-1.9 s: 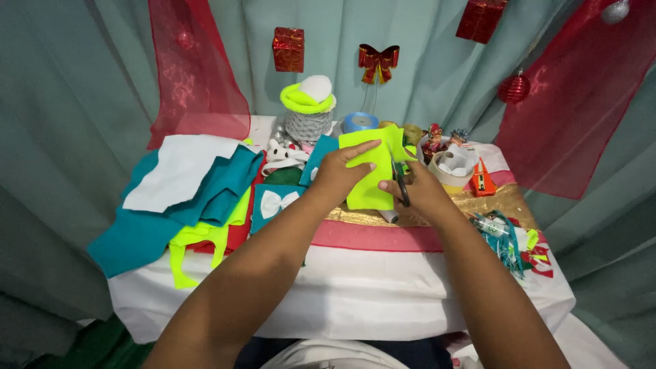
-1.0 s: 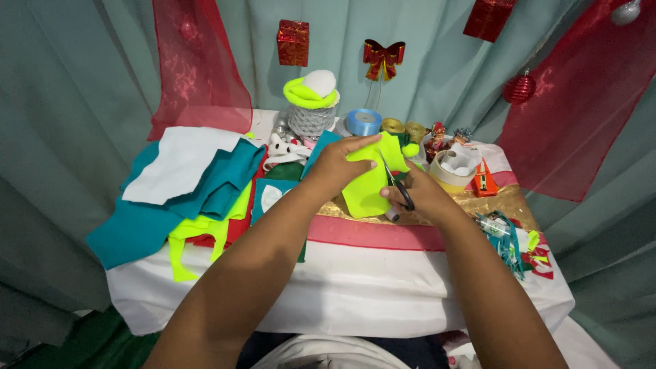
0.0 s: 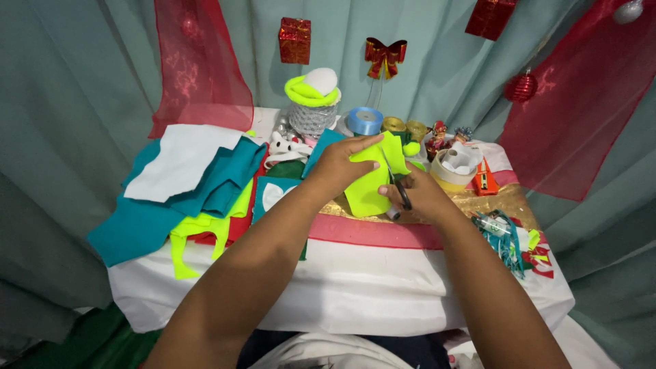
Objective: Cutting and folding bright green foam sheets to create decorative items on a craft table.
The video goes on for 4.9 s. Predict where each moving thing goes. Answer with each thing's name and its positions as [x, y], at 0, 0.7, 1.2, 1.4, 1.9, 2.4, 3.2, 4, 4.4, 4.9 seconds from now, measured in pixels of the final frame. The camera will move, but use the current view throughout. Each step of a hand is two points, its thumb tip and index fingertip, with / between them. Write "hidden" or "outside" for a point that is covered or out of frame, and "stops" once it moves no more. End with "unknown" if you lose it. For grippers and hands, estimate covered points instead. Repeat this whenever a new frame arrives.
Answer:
neon green felt sheet: [369, 177] [370, 169] [368, 176] [368, 177] [373, 177] [374, 176] [364, 178] [363, 164] [370, 172] [370, 173]
black-handled scissors: [397, 183] [396, 178] [398, 181] [398, 180] [402, 180] [403, 171] [514, 253] [400, 182] [395, 189] [396, 183]
neon green felt scrap: hidden hidden hidden hidden hidden [409, 152] [499, 229] [500, 238] stops
left hand: [375, 165]/[382, 137] [356, 143]/[357, 115] [355, 147]/[358, 120] [360, 149]/[364, 123] [376, 157]/[380, 127] [369, 165]/[374, 133] [363, 160]/[374, 155] [370, 156]/[369, 128] [375, 163]/[378, 132] [377, 166]/[381, 134]
right hand: [378, 187]/[378, 167] [375, 187]/[382, 174] [379, 182]/[387, 167] [380, 179]/[388, 172] [383, 177]/[390, 175] [382, 176]/[390, 170] [486, 251]/[506, 208] [381, 184]/[385, 181] [375, 182]/[377, 182] [376, 178]/[376, 182]

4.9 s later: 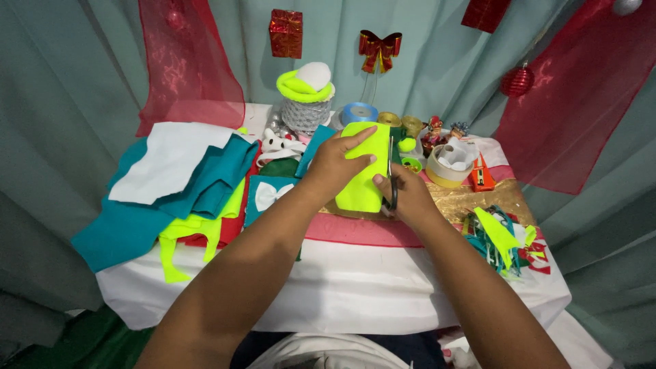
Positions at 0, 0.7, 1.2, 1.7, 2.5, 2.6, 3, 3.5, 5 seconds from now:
neon green felt sheet: [365, 169] [366, 170] [366, 171] [365, 170] [367, 174] [367, 174] [367, 174] [367, 176] [350, 171]
black-handled scissors: [392, 179] [394, 180] [393, 182] [392, 181] [395, 178] [395, 178] [394, 177] [396, 178] [400, 152]
left hand: [372, 162]/[375, 129] [374, 163]/[376, 131] [373, 163]/[376, 131] [373, 163]/[376, 130] [376, 167]/[379, 134] [376, 166]/[379, 134] [376, 166]/[378, 134] [379, 169]/[381, 137] [349, 157]/[362, 132]
right hand: [371, 175]/[371, 178] [374, 173]/[372, 177] [372, 172]/[373, 175] [367, 175]/[371, 180] [373, 169]/[378, 174] [371, 171]/[376, 173] [368, 172]/[374, 173] [368, 166]/[375, 174] [391, 167]/[395, 155]

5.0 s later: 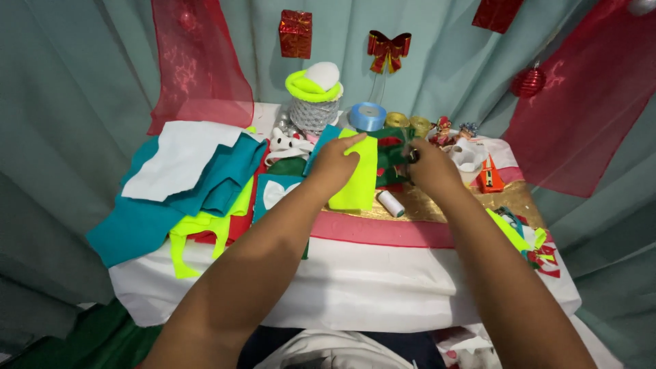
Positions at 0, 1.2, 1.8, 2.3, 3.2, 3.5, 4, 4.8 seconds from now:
neon green felt sheet: [359, 172] [359, 196] [361, 197] [361, 195] [359, 169] [361, 173] [378, 167] [388, 136]
black-handled scissors: [409, 154] [430, 192] [419, 186] [460, 176] [431, 167] [419, 203] stops
left hand: [357, 158]/[371, 134] [364, 178]/[371, 165] [366, 179]/[371, 167] [367, 177]/[372, 163] [356, 156]/[358, 108] [359, 157]/[344, 108] [375, 148]/[373, 140] [364, 137]/[362, 126]
right hand: [399, 168]/[404, 156] [424, 210]/[424, 194] [433, 200]/[420, 187] [463, 194]/[455, 171] [438, 172]/[434, 159] [416, 218]/[424, 208] [413, 155]/[416, 157] [425, 144]/[426, 139]

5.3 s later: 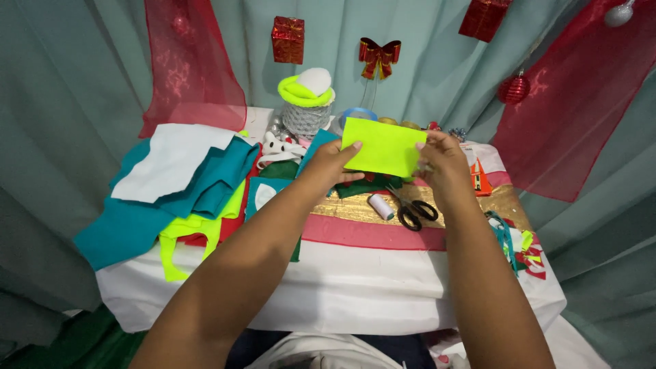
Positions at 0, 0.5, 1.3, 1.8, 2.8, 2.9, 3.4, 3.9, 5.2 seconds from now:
neon green felt sheet: [383, 148] [385, 152] [378, 158] [374, 162] [382, 161] [380, 161] [379, 163] [383, 161] [374, 173]
left hand: [359, 142]/[360, 143] [366, 150]/[370, 147] [370, 151]/[374, 148] [372, 157]/[368, 154] [373, 165]/[368, 153] [372, 166]/[368, 150] [374, 155]/[371, 154] [380, 164]/[374, 160] [369, 154]/[371, 150]
right hand: [417, 145]/[421, 137] [409, 149]/[420, 145] [402, 148]/[405, 142] [389, 164]/[393, 150] [386, 159]/[385, 155] [388, 156]/[387, 159] [388, 157]/[389, 158] [391, 160]/[393, 163] [389, 165]/[384, 163]

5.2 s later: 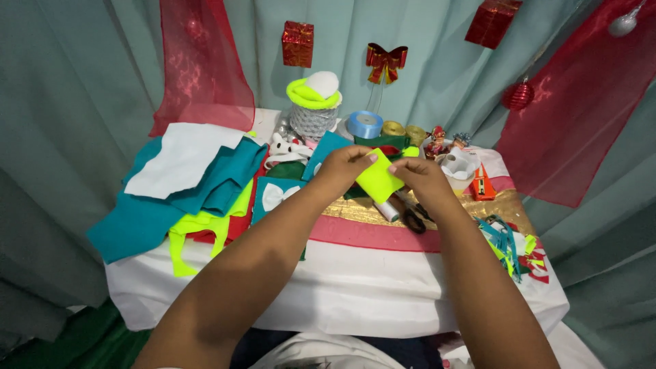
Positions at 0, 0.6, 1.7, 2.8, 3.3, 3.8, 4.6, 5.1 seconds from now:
neon green felt sheet: [379, 176] [387, 172] [392, 155] [379, 181] [382, 200] [386, 161] [383, 152] [380, 152]
left hand: [375, 157]/[377, 154] [392, 169]/[384, 154] [363, 154]/[365, 138] [383, 171]/[386, 150] [386, 170]/[384, 164] [356, 146]/[354, 142] [374, 150]/[363, 135] [369, 145]/[361, 136]
right hand: [394, 169]/[389, 167] [388, 173]/[391, 171] [421, 160]/[421, 150] [414, 152]/[403, 153] [384, 178]/[383, 180] [408, 158]/[411, 157] [409, 154]/[415, 150] [413, 153]/[417, 149]

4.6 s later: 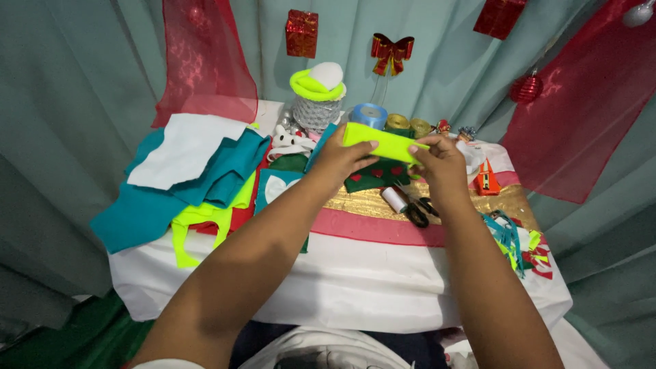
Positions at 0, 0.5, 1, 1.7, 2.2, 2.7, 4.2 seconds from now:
neon green felt sheet: [385, 144] [382, 144] [378, 139] [382, 140] [357, 154] [368, 138] [363, 141]
left hand: [376, 141]/[365, 126] [372, 137]/[363, 128] [355, 125]/[354, 121] [350, 122]/[354, 121] [343, 121]/[334, 106] [383, 153]/[369, 135] [359, 122]/[367, 128]
right hand: [412, 146]/[418, 142] [416, 145]/[420, 141] [412, 149]/[419, 132] [417, 146]/[422, 147] [380, 189]/[383, 187] [387, 170]/[393, 171] [382, 178]/[387, 177]

